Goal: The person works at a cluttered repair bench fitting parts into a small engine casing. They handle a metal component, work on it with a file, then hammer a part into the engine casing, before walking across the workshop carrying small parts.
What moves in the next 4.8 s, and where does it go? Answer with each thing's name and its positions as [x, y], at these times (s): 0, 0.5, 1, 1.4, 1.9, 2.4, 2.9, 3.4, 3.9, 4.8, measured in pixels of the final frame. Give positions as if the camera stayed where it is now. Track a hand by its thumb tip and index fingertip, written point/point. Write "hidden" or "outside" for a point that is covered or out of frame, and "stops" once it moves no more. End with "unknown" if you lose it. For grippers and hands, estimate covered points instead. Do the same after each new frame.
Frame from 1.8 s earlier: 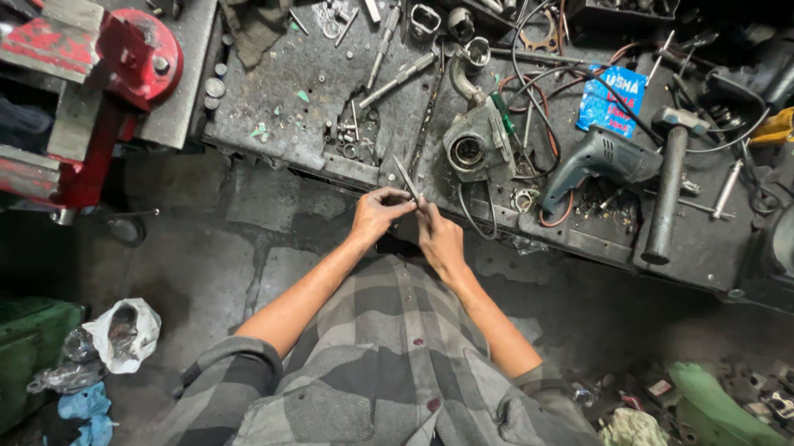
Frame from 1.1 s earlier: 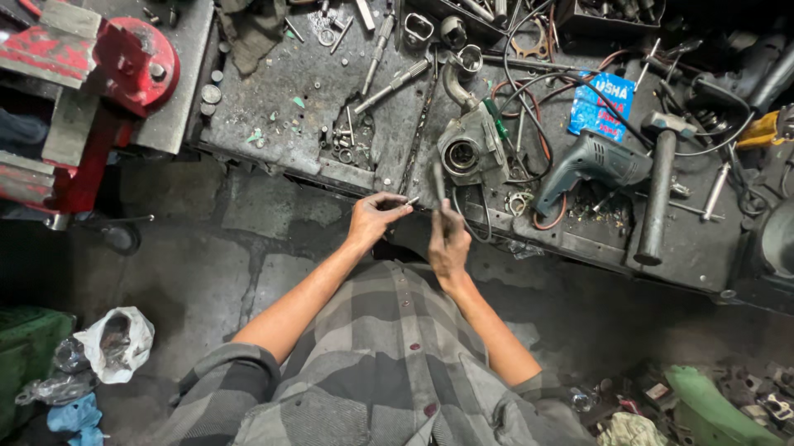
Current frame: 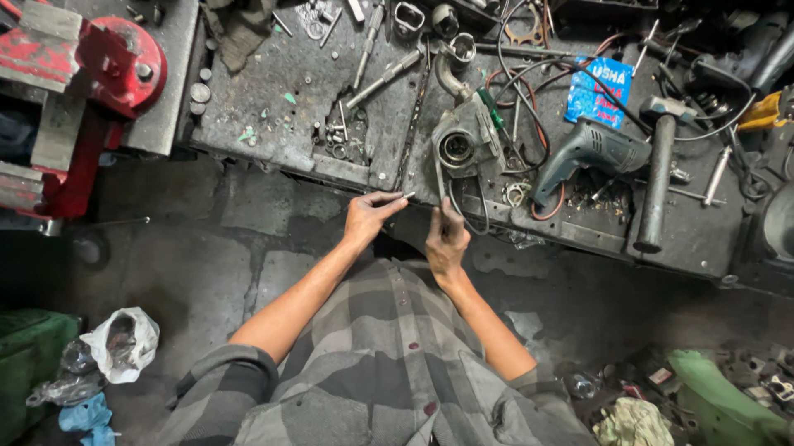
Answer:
flat metal file: [439, 181] [406, 175] [400, 178] [411, 181] [402, 178] [400, 178] [423, 183] [426, 181] [399, 178] [414, 178]
right hand: [435, 207]/[443, 201] [421, 211]/[419, 198] [416, 214]/[416, 199] [421, 211]/[422, 197] [416, 213]/[417, 201] [412, 213]/[413, 198] [422, 207]/[428, 196] [428, 206]/[432, 192] [416, 214]/[415, 200] [422, 208]/[424, 194]

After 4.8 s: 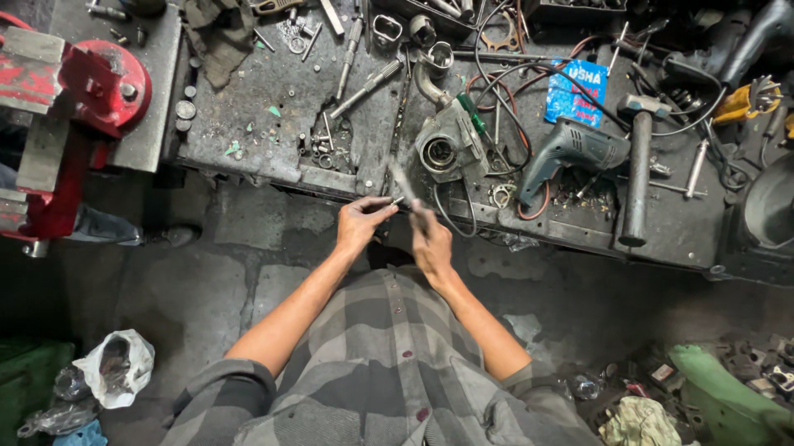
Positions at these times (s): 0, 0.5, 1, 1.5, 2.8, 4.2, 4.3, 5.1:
flat metal file: [403, 185] [393, 187] [409, 188] [413, 183] [388, 173] [410, 177] [385, 186] [389, 184]
left hand: [398, 204]/[395, 194] [396, 204]/[394, 197] [395, 204]/[393, 197] [395, 203]/[394, 195] [390, 189]/[389, 183] [394, 202]/[391, 193] [395, 202]/[392, 193] [401, 204]/[398, 196]
right hand: [412, 214]/[414, 200] [404, 219]/[404, 202] [415, 211]/[418, 197] [415, 208]/[420, 195] [398, 204]/[402, 183] [414, 207]/[420, 193] [399, 216]/[400, 203] [413, 214]/[412, 202]

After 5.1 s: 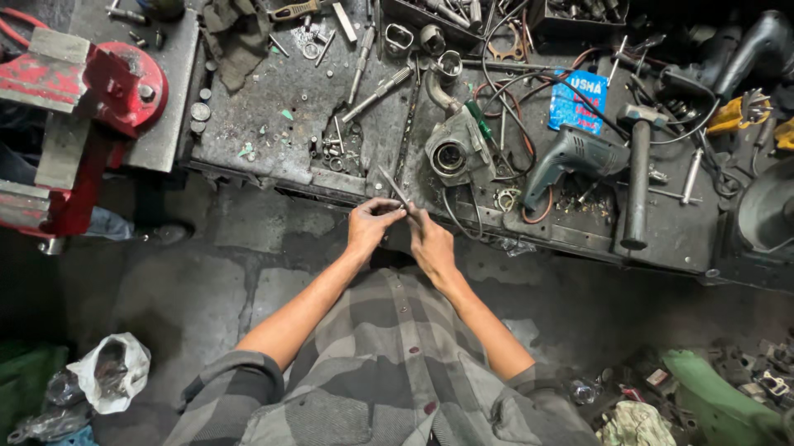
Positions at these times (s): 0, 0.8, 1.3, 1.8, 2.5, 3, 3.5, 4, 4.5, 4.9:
flat metal file: [395, 188] [366, 99] [342, 23] stops
small metal valve guide: [403, 207] [377, 218] [335, 233] [356, 244] [410, 245] [506, 212] hidden hidden hidden hidden
small engine casing with intake pipe: [458, 149] [458, 149] [458, 149] [458, 149] [458, 149] [443, 145] [427, 155] [400, 166] [391, 173] [407, 169]
black power cable: [470, 235] [470, 235] [470, 235] [470, 235] [470, 235] [470, 235] [470, 235] [440, 227] [504, 223] [492, 222]
left hand: [406, 208]/[402, 200] [375, 225]/[374, 215] [331, 242]/[329, 231] [351, 253]/[348, 239] [403, 237]/[396, 242] [426, 126]/[393, 104] [366, 82]/[389, 94] [369, 88]/[366, 99] [412, 102]/[386, 106] [398, 213]/[413, 139]
right hand: [417, 218]/[416, 206] [403, 181]/[399, 170] [330, 130]/[319, 121] [374, 256]/[369, 240] [411, 253]/[414, 246] [511, 224]/[506, 204] [482, 212]/[477, 218] [420, 239]/[421, 244] [511, 230]/[512, 235] [496, 177]/[496, 161]

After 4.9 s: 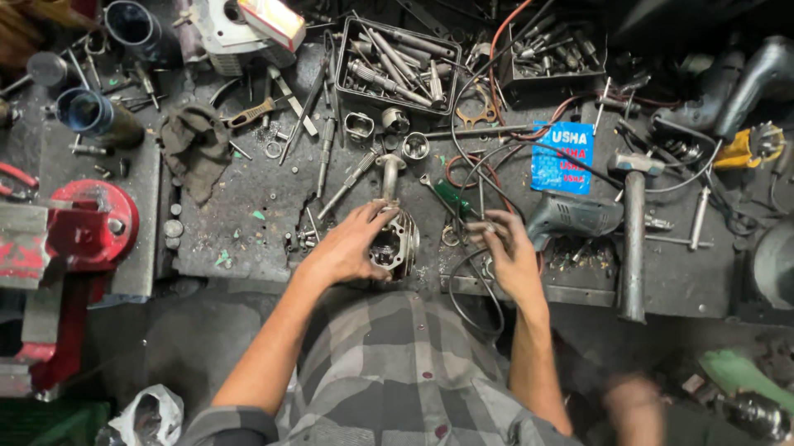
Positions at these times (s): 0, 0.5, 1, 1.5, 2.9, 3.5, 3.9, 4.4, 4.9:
small metal valve guide: hidden [418, 217] [388, 220] hidden hidden hidden hidden hidden hidden
left hand: [387, 284]/[395, 207] [395, 256]/[395, 207] [375, 225]/[383, 211] [371, 220]/[374, 207] [382, 258]/[386, 224] [386, 258]/[387, 224] [384, 255]/[384, 229] [380, 250]/[372, 227] [381, 251]/[384, 226]
right hand: [486, 233]/[485, 215] [421, 223]/[421, 209] [396, 226]/[400, 221] [468, 212]/[468, 205] [464, 221]/[459, 217] [454, 251]/[452, 244] [454, 251]/[451, 247] [451, 213]/[447, 208] [444, 206]/[439, 203]

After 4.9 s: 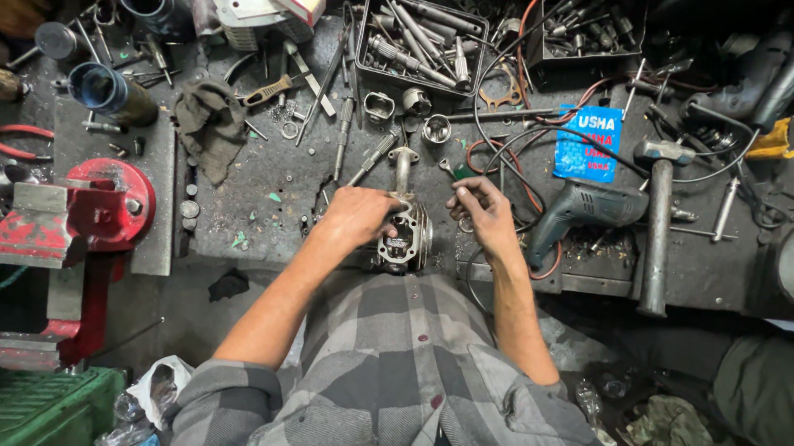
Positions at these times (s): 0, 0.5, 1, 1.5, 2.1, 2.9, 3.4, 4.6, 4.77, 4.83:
steel punch rod: [373, 160] [373, 160] [373, 160] [380, 147] [382, 123] [407, 164] [413, 162] [407, 165] stops
hammer with metal handle: [659, 224] [659, 224] [659, 224] [659, 224] [655, 226] [628, 235] [506, 241] [505, 213] [501, 220] [497, 217]
left hand: [394, 235]/[398, 209] [394, 232]/[386, 213] [328, 141]/[324, 133] [369, 167]/[356, 154] [353, 117]/[385, 116] [399, 155]/[428, 161] [441, 158]/[428, 171] [434, 166]/[423, 171] [433, 159]/[430, 166] [435, 156]/[431, 163]
right hand: [461, 191]/[455, 187] [460, 188]/[454, 185] [479, 192]/[471, 190] [466, 200]/[460, 197] [633, 194]/[675, 194] [640, 211]/[635, 210] [481, 213]/[479, 188] [438, 156]/[434, 160] stops

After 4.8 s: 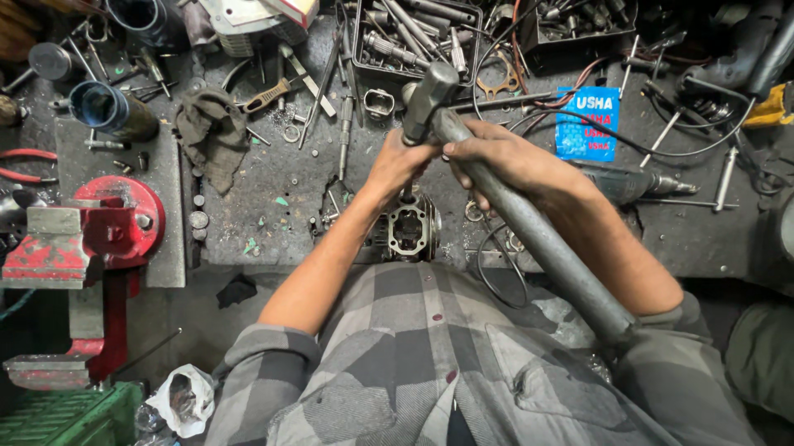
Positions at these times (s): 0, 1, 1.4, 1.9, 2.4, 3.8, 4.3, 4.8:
hammer with metal handle: [511, 204] [527, 198] [519, 210] [539, 118] [528, 204] [525, 207] [506, 147] [540, 156]
left hand: [436, 148]/[433, 155] [442, 162]/[425, 165] [443, 168]/[426, 168] [443, 167]/[418, 169] [444, 174]/[424, 176] [445, 182]/[436, 179] [439, 184]/[414, 179] [438, 184]/[423, 182]
right hand: [448, 149]/[443, 150] [462, 132]/[453, 130] [451, 152]/[442, 155] [554, 61]/[531, 45] [463, 130]/[453, 133] [455, 167]/[458, 157] [473, 107]/[476, 122] [531, 95]/[504, 98]

